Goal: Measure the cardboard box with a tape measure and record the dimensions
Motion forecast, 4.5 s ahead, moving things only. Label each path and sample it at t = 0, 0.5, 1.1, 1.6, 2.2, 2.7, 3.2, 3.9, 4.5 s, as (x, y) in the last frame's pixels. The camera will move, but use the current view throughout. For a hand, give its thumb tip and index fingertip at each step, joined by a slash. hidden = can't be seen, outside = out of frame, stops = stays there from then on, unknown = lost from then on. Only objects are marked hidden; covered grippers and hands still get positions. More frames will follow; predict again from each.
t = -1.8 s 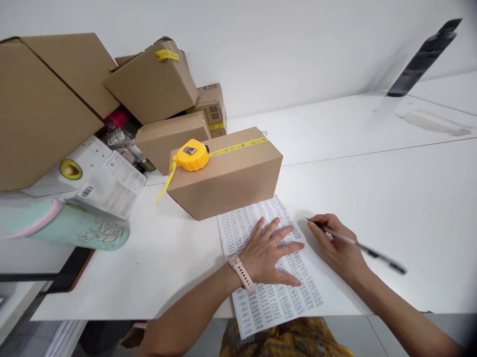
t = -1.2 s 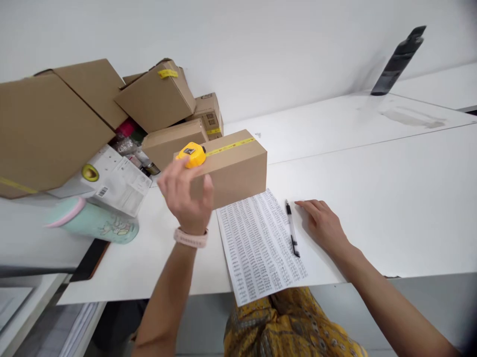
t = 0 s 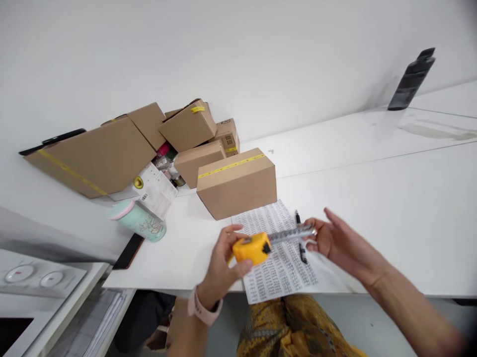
yellow tape measure: (252, 249) (183, 193) (187, 190) (201, 203) (197, 189) (183, 196) (184, 198) (261, 258) (266, 211)
cardboard box with yellow tape stripe: (237, 183) (237, 183) (243, 186) (247, 189) (250, 195) (242, 193) stops
left hand: (252, 262)/(241, 228) (173, 193)/(179, 187) (172, 194)/(173, 175) (189, 205)/(188, 189) (189, 182)/(194, 181) (174, 190)/(180, 189) (175, 192)/(182, 192) (266, 274)/(264, 239) (255, 191)/(263, 198)
right hand: (321, 208)/(306, 228) (281, 151)/(283, 161) (280, 147)/(283, 163) (285, 170)/(285, 180) (273, 164)/(282, 172) (268, 167)/(277, 174) (268, 167)/(277, 175) (239, 168)/(248, 170) (253, 162)/(249, 160)

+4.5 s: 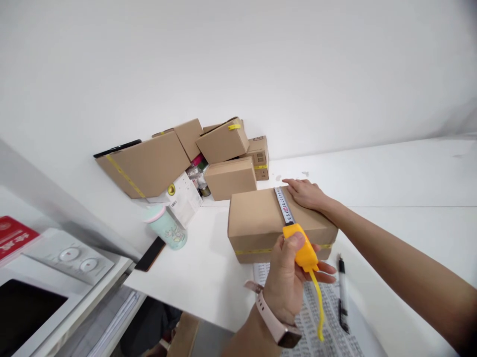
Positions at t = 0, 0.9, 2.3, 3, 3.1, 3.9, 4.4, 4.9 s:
yellow tape measure: (301, 247) (302, 229) (220, 265) (216, 230) (256, 248) (304, 231) (314, 236) (319, 236)
cardboard box with yellow tape stripe: (277, 224) (277, 224) (277, 224) (275, 212) (274, 209) (267, 211) stops
left hand: (299, 230)/(304, 236) (306, 211)/(311, 225) (227, 265)/(216, 247) (222, 226)/(221, 217) (260, 242)/(260, 235) (303, 213)/(302, 223) (317, 219)/(311, 226) (321, 222)/(313, 225)
right hand: (288, 186)/(282, 181) (289, 191)/(276, 185) (344, 204)/(330, 208) (303, 189)/(311, 181) (296, 185)/(305, 175) (282, 178)/(269, 169) (272, 169)/(269, 180) unknown

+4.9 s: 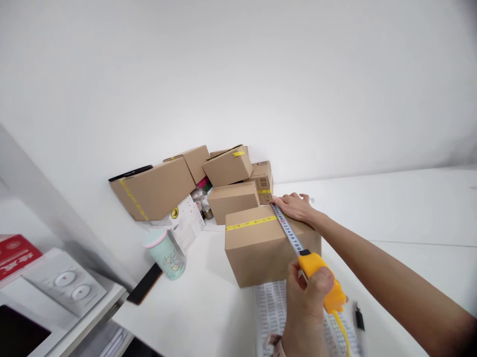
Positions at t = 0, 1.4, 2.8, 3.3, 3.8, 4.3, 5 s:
yellow tape measure: (323, 281) (212, 231) hidden (212, 253) (211, 248) (262, 234) (261, 235)
cardboard box with yellow tape stripe: (270, 244) (268, 234) (278, 241) (280, 247) (284, 252) stops
black and clear pen: (360, 328) (360, 328) (360, 328) (360, 328) (360, 328) outside outside
left hand: (323, 266)/(317, 265) (215, 225)/(216, 225) unknown

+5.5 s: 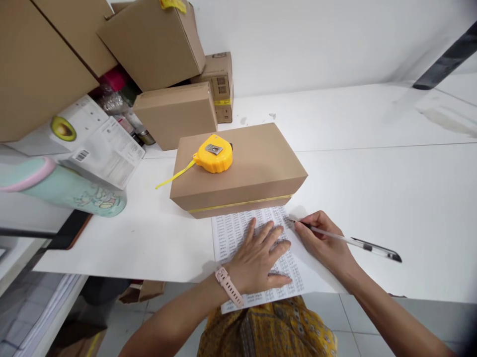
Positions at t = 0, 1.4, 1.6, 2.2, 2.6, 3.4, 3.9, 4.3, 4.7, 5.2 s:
black and clear pen: (344, 239) (344, 231) (342, 232) (341, 231) (343, 231) (343, 230) (344, 230) stops

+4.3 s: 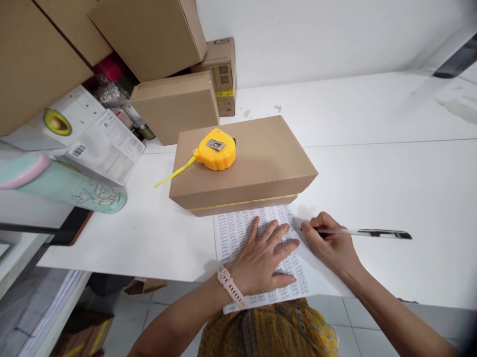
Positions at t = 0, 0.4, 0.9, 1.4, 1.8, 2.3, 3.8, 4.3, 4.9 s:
yellow tape measure: (216, 149) (216, 149) (216, 149) (216, 149) (216, 149) (217, 146) (155, 157) (152, 160) (153, 186)
black and clear pen: (356, 232) (354, 232) (358, 232) (355, 233) (330, 243) (308, 242) stops
right hand: (303, 222)/(315, 234) (303, 222)/(316, 234) (304, 222)/(316, 233) (305, 221)/(317, 233) (326, 219)/(310, 204) (328, 221)/(312, 200) (290, 133)/(287, 148) (289, 134)/(283, 150) (302, 109)/(307, 130)

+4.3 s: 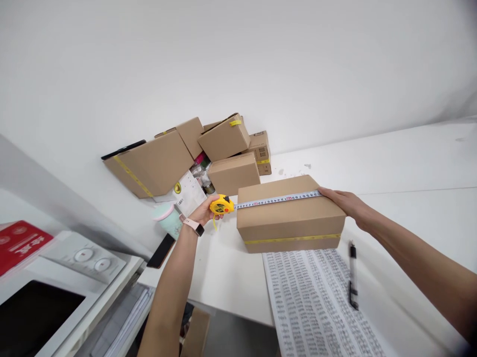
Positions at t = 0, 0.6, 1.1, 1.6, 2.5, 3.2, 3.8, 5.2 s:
yellow tape measure: (221, 205) (224, 222) (309, 273) (328, 279) (234, 262) (288, 261) (312, 279) (306, 276)
left hand: (221, 197)/(228, 200) (227, 222)/(237, 213) (291, 249)/(321, 257) (312, 258)/(334, 259) (234, 255)/(234, 243) (278, 237)/(296, 241) (306, 254)/(321, 261) (301, 256)/(321, 261)
right hand: (317, 187)/(316, 198) (321, 173)/(330, 185) (284, 174)/(288, 181) (285, 177)/(285, 182) (348, 194)/(326, 201) (305, 177)/(298, 161) (279, 172)/(276, 174) (280, 165)/(277, 166)

